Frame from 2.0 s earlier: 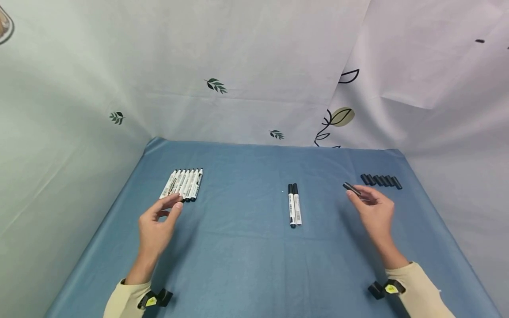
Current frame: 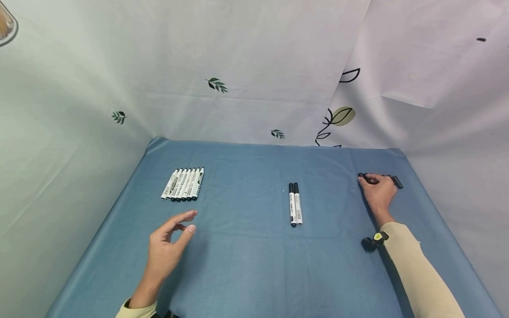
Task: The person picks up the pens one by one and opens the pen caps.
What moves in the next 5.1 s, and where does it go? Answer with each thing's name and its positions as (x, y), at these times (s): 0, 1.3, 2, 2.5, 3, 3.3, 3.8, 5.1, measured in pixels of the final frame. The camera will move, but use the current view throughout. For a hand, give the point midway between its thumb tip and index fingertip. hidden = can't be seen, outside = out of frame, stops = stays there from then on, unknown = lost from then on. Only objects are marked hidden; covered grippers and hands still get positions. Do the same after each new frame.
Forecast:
white marker pen: (293, 209) (293, 209) (293, 209) (293, 210) (292, 209) (291, 209) (288, 209) (280, 216)
black pen cap: (291, 187) (291, 187) (291, 187) (291, 188) (291, 187) (289, 188) (286, 187) (302, 207)
left hand: (187, 220) (232, 197) (276, 192) (290, 200) (284, 197) (287, 200) (284, 202) (280, 217)
right hand: (365, 178) (363, 186) (335, 215) (327, 218) (330, 220) (331, 220) (332, 221) (327, 216)

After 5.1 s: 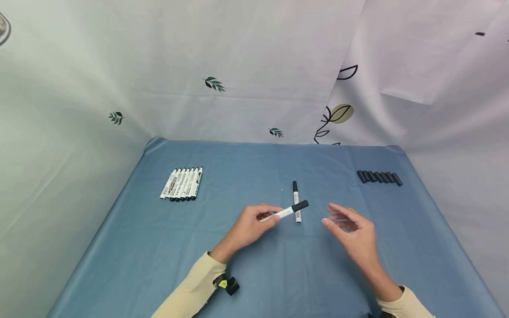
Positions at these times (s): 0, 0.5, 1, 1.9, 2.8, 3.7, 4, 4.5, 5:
white marker pen: (278, 215) (267, 230) (261, 238) (259, 243) (261, 244) (259, 241) (248, 228) (216, 195) (175, 172)
black pen cap: (300, 206) (295, 223) (291, 234) (287, 239) (289, 242) (299, 233) (302, 227) (311, 221) (316, 220)
left hand: (278, 216) (271, 232) (266, 240) (263, 247) (264, 248) (255, 246) (246, 232) (208, 201) (164, 178)
right hand: (325, 215) (302, 216) (285, 235) (281, 245) (283, 247) (295, 238) (298, 232) (307, 224) (312, 223)

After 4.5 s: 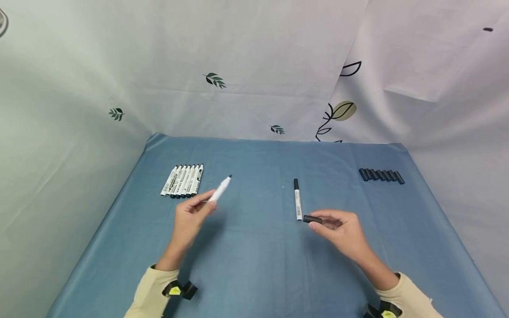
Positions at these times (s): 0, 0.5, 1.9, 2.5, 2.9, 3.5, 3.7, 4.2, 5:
white marker pen: (217, 193) (175, 170) (163, 179) stops
black pen cap: (313, 220) (318, 219) (320, 227) (320, 226) (321, 225) (338, 203) (345, 197) (359, 177) (360, 172)
left hand: (209, 199) (165, 175) (153, 179) (154, 181) (154, 180) (160, 181) (167, 189) (170, 203) (175, 206)
right hand: (308, 223) (313, 221) (316, 230) (317, 229) (318, 227) (337, 206) (344, 198) (358, 177) (361, 172)

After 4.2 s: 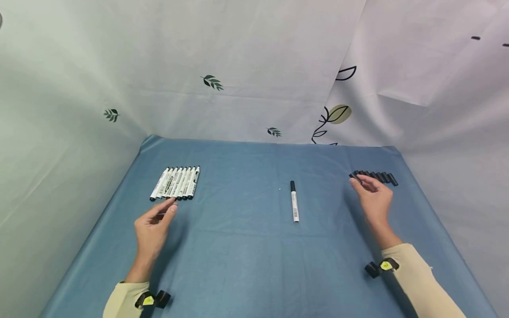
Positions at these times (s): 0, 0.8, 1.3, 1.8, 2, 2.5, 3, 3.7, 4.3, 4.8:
left hand: (167, 205) (172, 208) (171, 208) (172, 209) (175, 208) (189, 198) (241, 191) (289, 196) (296, 203) (292, 204)
right hand: (354, 178) (356, 174) (355, 176) (356, 175) (358, 175) (354, 186) (337, 205) (325, 219) stops

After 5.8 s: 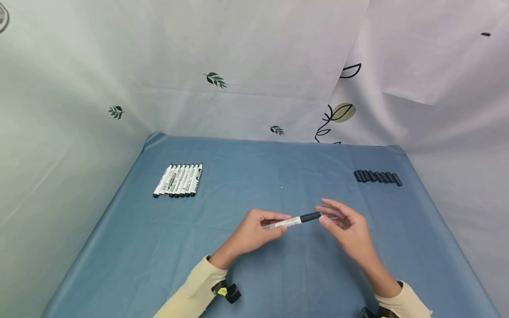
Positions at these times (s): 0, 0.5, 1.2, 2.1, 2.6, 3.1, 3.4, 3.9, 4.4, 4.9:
white marker pen: (282, 223) (267, 234) (263, 242) (260, 243) (261, 243) (261, 244) (261, 245) (264, 247) (259, 243) (246, 237)
black pen cap: (310, 216) (296, 230) (291, 238) (289, 243) (289, 243) (289, 243) (289, 245) (289, 246) (292, 240) (301, 231)
left hand: (287, 226) (273, 237) (269, 246) (265, 248) (265, 248) (265, 248) (264, 250) (265, 252) (258, 247) (244, 241)
right hand: (319, 211) (297, 228) (286, 241) (284, 246) (284, 248) (284, 248) (284, 249) (286, 251) (290, 245) (299, 234)

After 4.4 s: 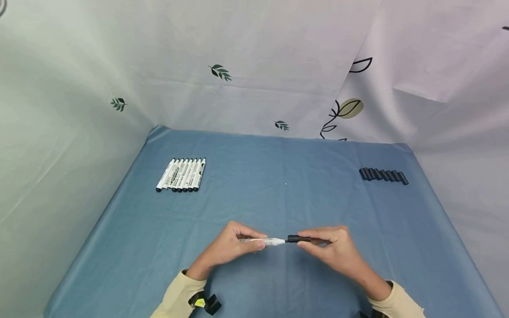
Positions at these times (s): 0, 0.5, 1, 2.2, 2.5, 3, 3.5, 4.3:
white marker pen: (263, 241) (250, 235) (208, 194) (155, 169) (159, 173) stops
black pen cap: (297, 238) (307, 230) (322, 216) (335, 215) (336, 215) (336, 215) (336, 211) (353, 179)
left hand: (263, 245) (249, 238) (203, 195) (146, 168) (149, 169) (151, 172) (140, 167) (187, 187)
right hand: (295, 244) (304, 233) (322, 219) (334, 219) (335, 219) (336, 218) (336, 215) (354, 180)

